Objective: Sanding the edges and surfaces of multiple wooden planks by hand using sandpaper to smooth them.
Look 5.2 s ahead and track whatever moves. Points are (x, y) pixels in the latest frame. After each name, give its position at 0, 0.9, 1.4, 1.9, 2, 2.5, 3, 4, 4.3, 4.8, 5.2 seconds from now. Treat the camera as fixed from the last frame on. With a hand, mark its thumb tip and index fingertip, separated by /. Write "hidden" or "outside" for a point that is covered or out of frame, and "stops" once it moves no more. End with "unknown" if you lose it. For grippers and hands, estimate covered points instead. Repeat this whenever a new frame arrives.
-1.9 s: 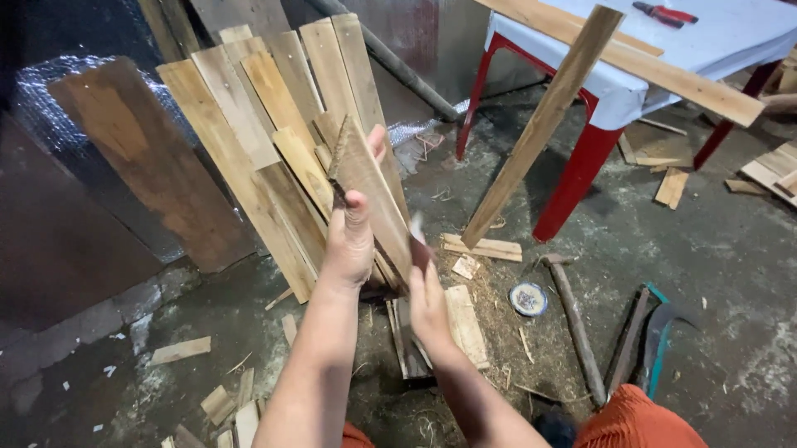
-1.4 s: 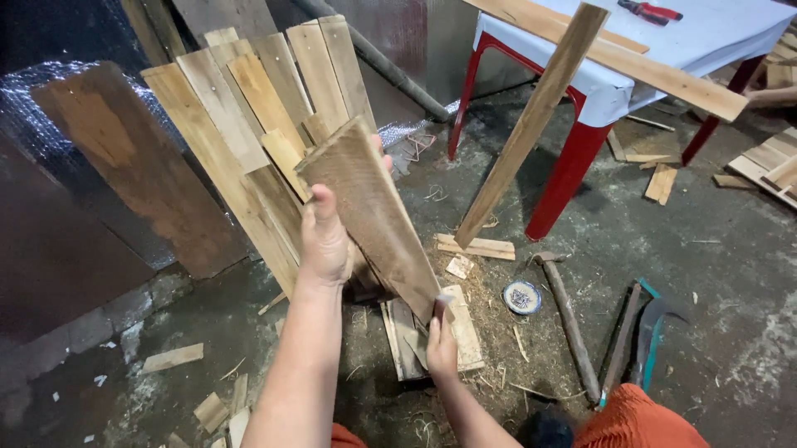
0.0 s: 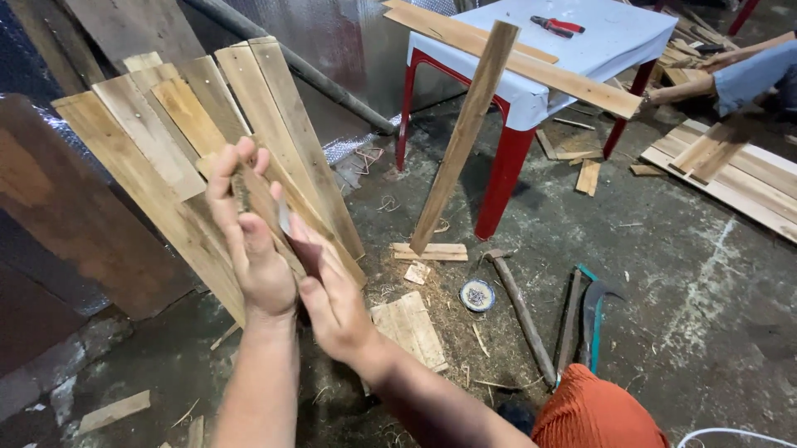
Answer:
light brown wooden plank: (276, 230) (300, 225) (331, 268) (363, 264) (365, 267) (342, 263) (274, 251) (225, 272) (200, 240) (221, 250) (224, 280)
maroon sandpaper disc: (296, 243) (336, 245) (387, 313) (387, 199) (397, 233) (392, 303) (339, 295) (400, 277) (345, 287) (344, 283) (409, 291)
left hand: (249, 224)/(237, 151) (304, 250)/(301, 167) (314, 213)/(262, 148) (351, 215)/(312, 152) (344, 214)/(312, 157) (309, 217)/(284, 153) (293, 265)/(264, 215) (177, 262)/(216, 234) (246, 252)/(271, 230) (220, 257)/(248, 233) (153, 266)/(193, 236)
right hand: (305, 281)/(291, 230) (338, 277)/(323, 224) (390, 325)/(376, 332) (394, 233)/(367, 223) (399, 256)/(378, 246) (393, 315)/(382, 321) (350, 320)/(338, 302) (397, 297)/(389, 279) (355, 312)/(346, 286) (354, 311)/(351, 283) (411, 306)/(406, 290)

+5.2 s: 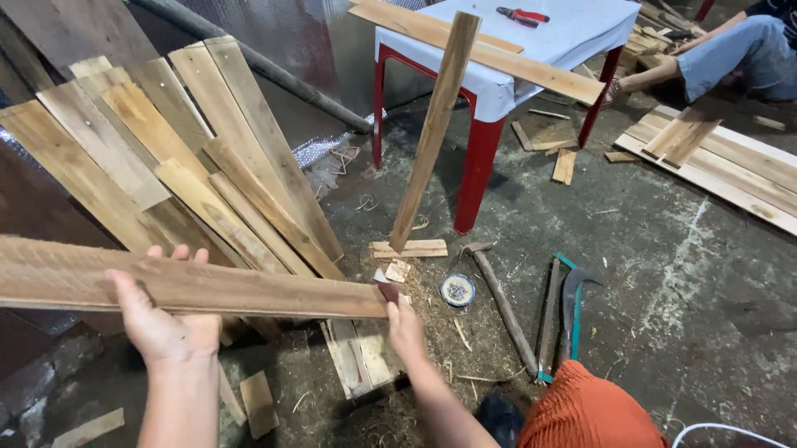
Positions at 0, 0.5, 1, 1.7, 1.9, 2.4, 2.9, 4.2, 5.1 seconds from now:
light brown wooden plank: (187, 286) (189, 285) (220, 216) (196, 259) (206, 270) (228, 281) (233, 259) (256, 239) (237, 269)
maroon sandpaper disc: (387, 289) (373, 296) (331, 279) (225, 256) (247, 271) (304, 291) (308, 286) (323, 237) (343, 315)
left hand: (107, 275)/(151, 243) (121, 273)/(156, 248) (309, 274)/(309, 247) (202, 305)/(238, 226) (184, 306)/(208, 224) (202, 279)/(188, 219) (240, 265)/(212, 213) (258, 240)/(258, 249) (182, 268)/(219, 227)
right hand: (390, 303)/(385, 288) (381, 314)/(374, 299) (338, 306)/(325, 278) (255, 311)/(230, 268) (269, 316)/(244, 286) (316, 312)/(304, 300) (320, 309)/(306, 290) (326, 258)/(307, 246) (353, 327)/(341, 327)

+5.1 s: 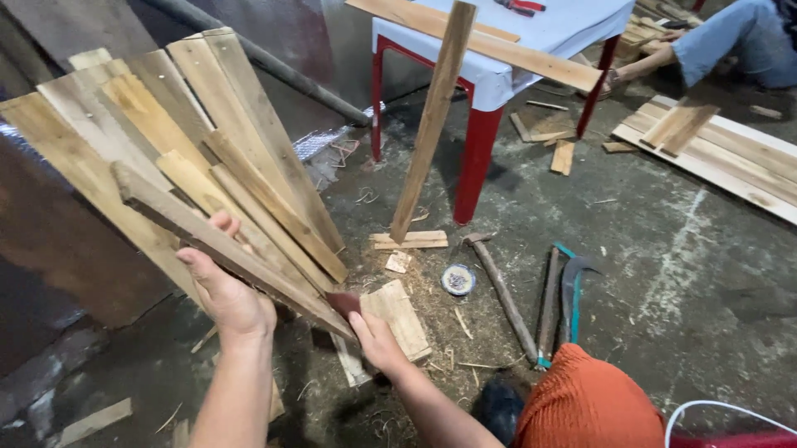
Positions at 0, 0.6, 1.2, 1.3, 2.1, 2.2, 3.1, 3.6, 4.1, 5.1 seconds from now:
light brown wooden plank: (237, 258) (207, 262) (169, 233) (187, 253) (175, 249) (203, 264) (209, 280) (215, 277) (229, 268) (124, 251)
maroon sandpaper disc: (344, 305) (327, 298) (218, 239) (244, 261) (238, 245) (285, 267) (372, 305) (356, 298) (320, 298) (382, 271)
left hand: (180, 256)/(217, 216) (140, 239)/(156, 200) (145, 269)/(185, 200) (123, 272)/(160, 201) (113, 265)/(158, 188) (110, 253)/(144, 191) (96, 252)/(126, 219) (102, 250)/(154, 203) (170, 236)/(183, 208) (178, 244)/(221, 229)
right hand: (354, 317)/(343, 317) (337, 315)/(334, 311) (234, 266)/(209, 241) (260, 280)/(240, 260) (262, 278)/(242, 253) (295, 293)/(283, 273) (370, 311)/(370, 319) (357, 315)/(359, 302) (324, 327)/(316, 305) (384, 297)/(380, 276)

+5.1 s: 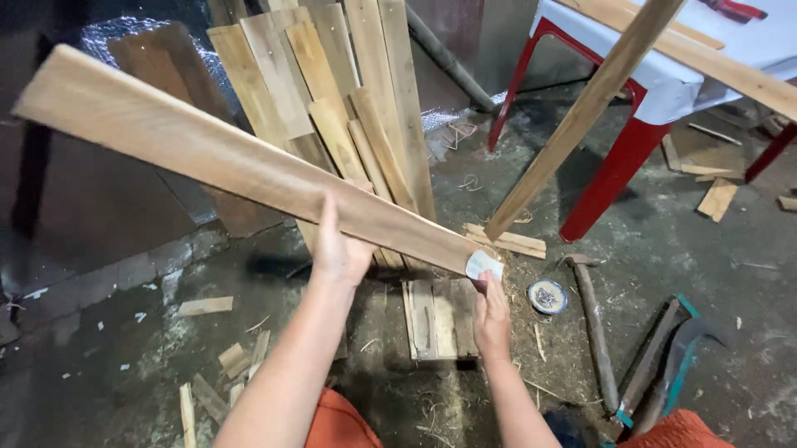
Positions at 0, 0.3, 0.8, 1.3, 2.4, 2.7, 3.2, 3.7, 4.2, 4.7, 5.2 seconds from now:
light brown wooden plank: (280, 180) (288, 176) (278, 180) (265, 177) (285, 162) (409, 175) (436, 209) (410, 202) (386, 238) (352, 197) (388, 217)
maroon sandpaper disc: (483, 269) (431, 253) (454, 246) (488, 266) (472, 262) (468, 222) (480, 208) (464, 271) (380, 176) (415, 276) (374, 102)
left hand: (324, 187)/(357, 183) (319, 184)/(355, 178) (315, 187)/(351, 179) (300, 187)/(337, 181) (359, 210)/(361, 204) (442, 255)/(427, 244) (451, 267)/(444, 254) (440, 236)/(408, 210) (370, 190)/(369, 177) (321, 194)/(356, 168) (360, 206)/(399, 189)
right hand: (478, 295)/(480, 273) (429, 285)/(425, 258) (444, 271)/(445, 246) (473, 278)/(475, 262) (472, 281)/(471, 270) (469, 247)/(454, 249) (481, 225)/(462, 236) (460, 282)/(457, 276) (385, 198)/(368, 184) (417, 300)/(408, 289) (372, 157)/(366, 121)

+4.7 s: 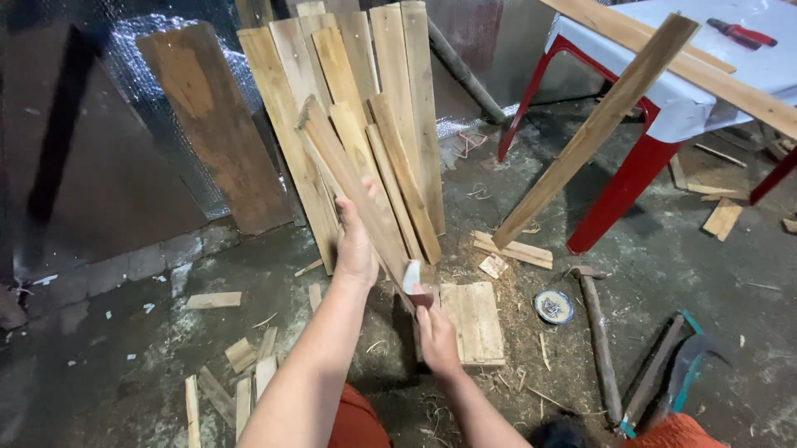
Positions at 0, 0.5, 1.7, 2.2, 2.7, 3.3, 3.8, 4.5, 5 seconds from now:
light brown wooden plank: (364, 203) (397, 223) (387, 193) (301, 182) (272, 190) (275, 203) (305, 228) (314, 200) (351, 169)
maroon sandpaper disc: (418, 283) (394, 112) (437, 291) (486, 280) (493, 268) (501, 272) (432, 264) (424, 260) (452, 255)
left hand: (336, 198)/(367, 176) (371, 211)/(408, 197) (412, 233)/(420, 231) (334, 203)/(373, 190) (282, 197)/(331, 182) (273, 201)/(312, 188) (307, 207)/(328, 230) (313, 196)/(353, 197) (398, 205)/(383, 223)
right hand: (421, 306)/(411, 295) (390, 163)/(385, 130) (430, 313)/(428, 302) (471, 298)/(473, 285) (484, 288)/(485, 273) (491, 289)/(497, 276) (431, 294)/(424, 270) (419, 292)/(415, 265) (453, 269)/(451, 255)

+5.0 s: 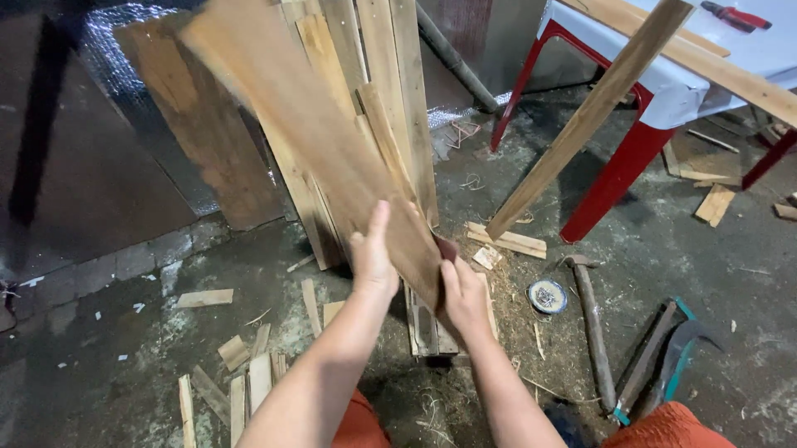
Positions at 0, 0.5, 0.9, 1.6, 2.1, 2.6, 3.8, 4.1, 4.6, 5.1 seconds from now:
light brown wooden plank: (336, 162) (274, 172) (266, 200) (257, 182) (242, 192) (246, 184) (246, 193) (257, 175) (365, 195) (364, 212)
maroon sandpaper disc: (446, 248) (460, 280) (494, 281) (489, 283) (469, 292) (494, 285) (448, 308) (498, 313) (440, 255) (453, 301)
left hand: (386, 199)/(372, 217) (297, 183)/(307, 191) (252, 190)/(273, 193) (260, 179)/(277, 187) (235, 187)/(254, 191) (247, 187)/(259, 187) (226, 187)/(222, 189) (291, 187)/(296, 198) (385, 203)/(376, 212) (356, 191)/(353, 189)
right hand: (446, 263)/(444, 248) (467, 289)/(460, 282) (497, 286)/(490, 282) (499, 285)/(491, 283) (488, 289)/(480, 285) (494, 290)/(492, 287) (459, 298)/(456, 291) (492, 309)/(499, 309) (435, 271)/(435, 256) (451, 319)/(444, 287)

